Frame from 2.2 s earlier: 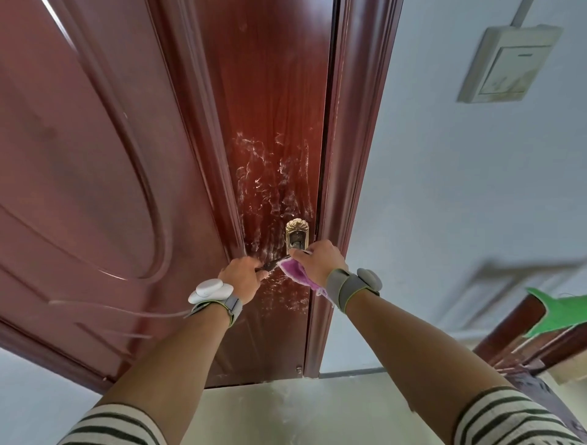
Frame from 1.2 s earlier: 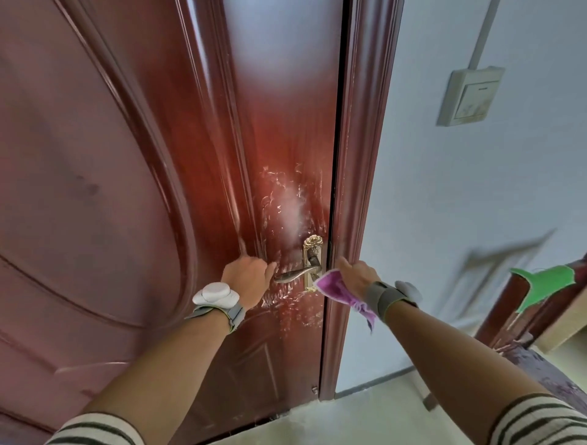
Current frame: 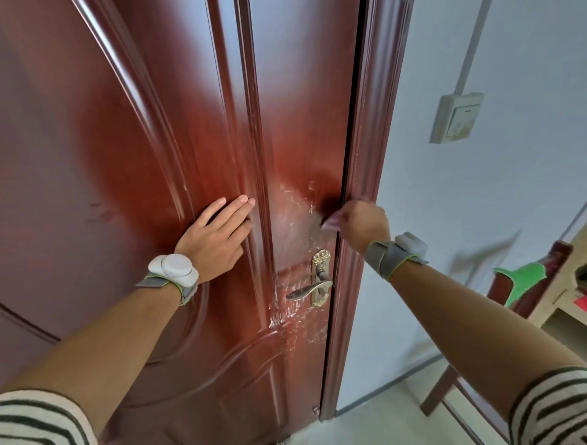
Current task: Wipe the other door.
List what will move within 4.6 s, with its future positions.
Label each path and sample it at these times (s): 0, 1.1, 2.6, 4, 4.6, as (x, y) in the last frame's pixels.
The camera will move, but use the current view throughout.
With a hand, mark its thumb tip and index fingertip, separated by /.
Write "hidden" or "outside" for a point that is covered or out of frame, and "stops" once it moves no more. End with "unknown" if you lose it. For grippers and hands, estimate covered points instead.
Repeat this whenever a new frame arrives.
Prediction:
purple cleaning cloth: (333, 222) (321, 199) (348, 254) (288, 232) (329, 239)
left hand: (240, 232)/(246, 215) (242, 232)/(247, 213) (226, 220)/(235, 198) (226, 223)/(240, 196) (235, 225)/(245, 201)
right hand: (338, 218)/(338, 219) (331, 198)/(322, 198) (361, 248)/(353, 242) (288, 229)/(291, 214) (325, 245)/(330, 234)

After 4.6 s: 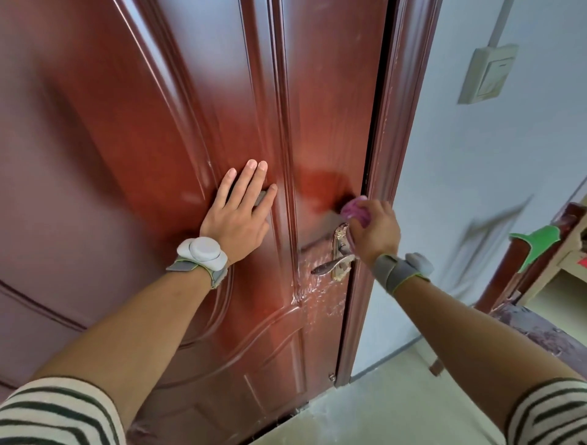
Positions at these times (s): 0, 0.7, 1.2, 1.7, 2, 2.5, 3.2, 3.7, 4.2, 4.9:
purple cleaning cloth: (355, 213) (351, 227) (333, 247) (338, 242) (355, 257) (330, 276) (326, 299) (316, 271) (315, 257) (303, 274)
right hand: (352, 219)/(356, 208) (354, 224)/(346, 218) (341, 244)/(325, 246) (352, 240)/(335, 234) (367, 264)/(353, 264) (335, 265)/(318, 267) (326, 269)/(319, 271) (326, 252)/(310, 249) (328, 242)/(315, 238) (311, 264)/(309, 244)

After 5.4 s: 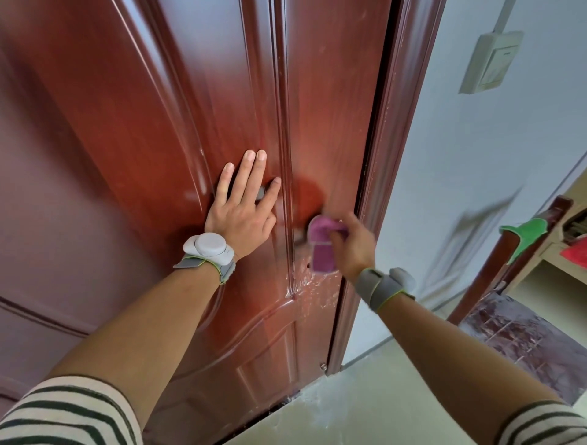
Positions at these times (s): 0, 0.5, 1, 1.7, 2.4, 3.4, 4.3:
purple cleaning cloth: (323, 243) (366, 261) (357, 266) (353, 273) (319, 300) (343, 271) (338, 270)
right hand: (334, 233)/(328, 219) (369, 250)/(363, 249) (354, 254)/(351, 252) (360, 262)/(359, 256) (322, 292)/(320, 281) (346, 262)/(336, 255) (335, 268)/(332, 260)

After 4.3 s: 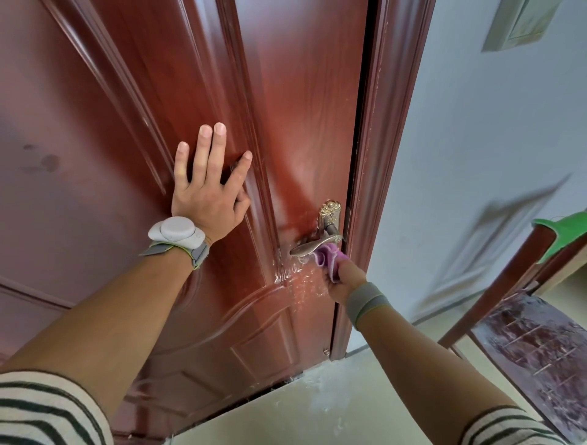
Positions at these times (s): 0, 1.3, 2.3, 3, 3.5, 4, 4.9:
purple cleaning cloth: (328, 259) (327, 244) (278, 289) (264, 287) (267, 290) (308, 261) (285, 272)
left hand: (232, 176)/(242, 144) (234, 177)/(244, 145) (232, 183)/(246, 151) (231, 180)/(246, 162) (231, 179)/(245, 158) stops
right hand: (325, 256)/(323, 248) (336, 244)/(330, 233) (287, 280)/(291, 283) (275, 278)/(279, 279) (277, 281)/(279, 283) (316, 251)/(315, 247) (290, 261)/(293, 259)

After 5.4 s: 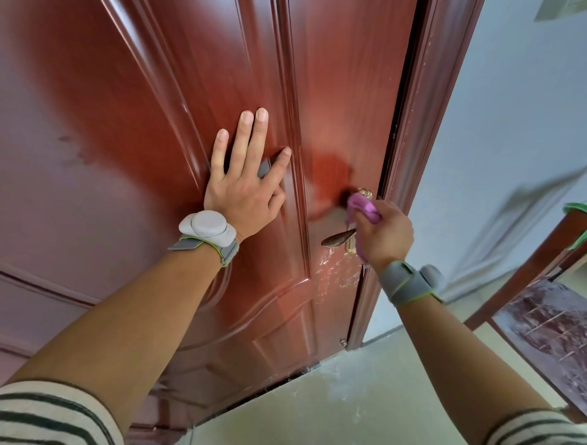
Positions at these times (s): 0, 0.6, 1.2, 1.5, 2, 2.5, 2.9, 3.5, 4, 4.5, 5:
purple cleaning cloth: (361, 213) (379, 221) (344, 252) (345, 265) (330, 243) (329, 249) (317, 257) (305, 308) (321, 270) (367, 249) (359, 256)
left hand: (268, 170)/(282, 142) (270, 169)/(284, 139) (269, 170)/(283, 140) (270, 170)/(283, 140) (269, 170)/(283, 141) (268, 169)/(281, 142) (267, 169)/(282, 141) (267, 166)/(280, 141) (274, 198)/(287, 176) (303, 236)/(315, 212) (303, 236)/(316, 207)
right hand: (356, 206)/(358, 206) (388, 210)/(381, 207) (352, 236)/(346, 238) (356, 251)/(353, 252) (340, 222)/(339, 234) (336, 235)/(337, 242) (316, 253)/(318, 254) (308, 299)/(311, 305) (319, 266)/(327, 269) (372, 247)/(373, 243) (361, 248)/(364, 248)

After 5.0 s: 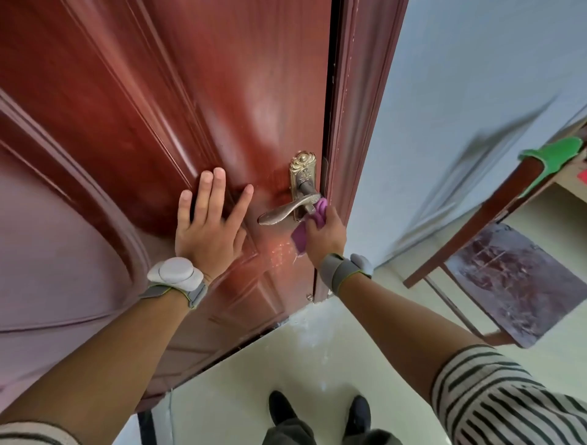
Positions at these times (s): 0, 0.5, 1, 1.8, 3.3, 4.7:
purple cleaning cloth: (308, 228) (304, 247) (299, 252) (325, 241) (266, 251) (275, 253)
left hand: (236, 215)/(246, 180) (231, 212)/(243, 177) (232, 211)/(241, 178) (222, 217)/(241, 179) (228, 214)/(251, 192) (232, 213)/(247, 194)
right hand: (310, 219)/(314, 218) (305, 241)/(304, 245) (299, 241)/(300, 241) (329, 234)/(329, 232) (267, 254)/(264, 242) (279, 256)/(276, 246)

